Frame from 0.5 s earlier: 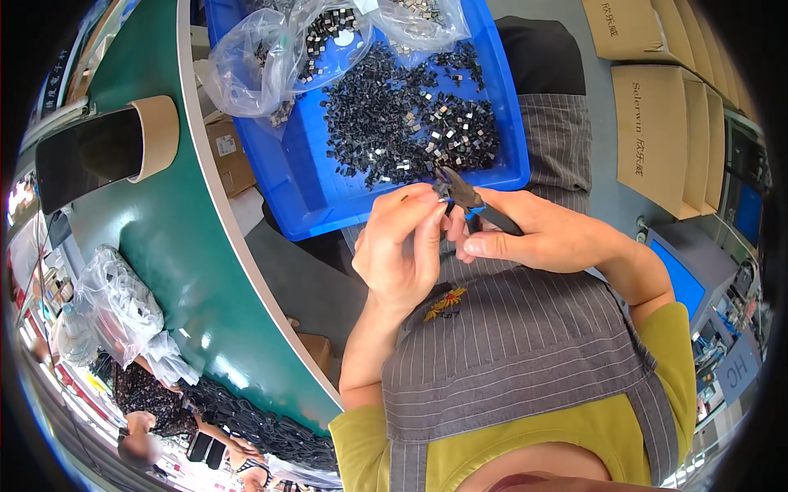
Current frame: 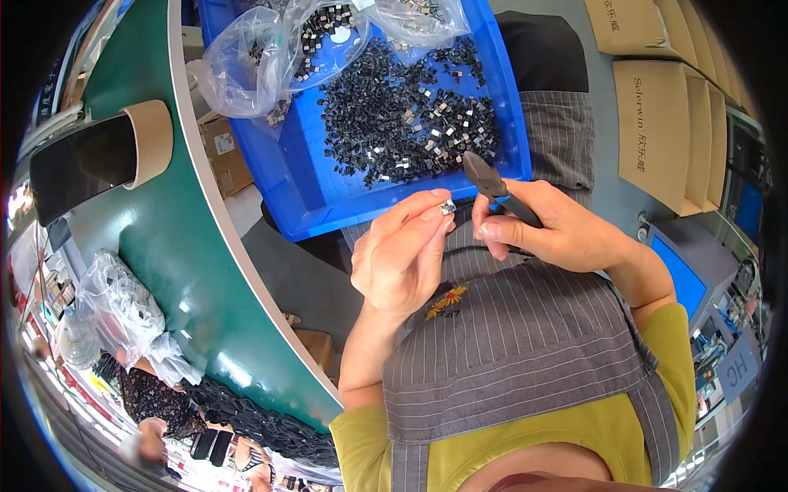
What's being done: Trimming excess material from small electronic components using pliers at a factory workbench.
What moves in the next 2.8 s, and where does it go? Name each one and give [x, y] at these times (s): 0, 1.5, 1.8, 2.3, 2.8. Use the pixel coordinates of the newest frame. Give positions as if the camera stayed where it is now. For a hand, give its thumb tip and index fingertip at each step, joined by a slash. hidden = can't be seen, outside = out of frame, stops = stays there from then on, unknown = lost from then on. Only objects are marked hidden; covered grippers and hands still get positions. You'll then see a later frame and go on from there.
black cutting pliers with blue trim: [496, 192] [488, 153] [485, 157] [510, 149] hidden
left hand: [439, 213]/[434, 205] [360, 101]/[361, 107] [251, 59]/[246, 48] [276, 55]/[259, 45] [312, 70]/[311, 64]
right hand: [482, 228]/[485, 230] [471, 180]/[468, 180] [472, 183]/[473, 182] [487, 179]/[483, 184] unknown

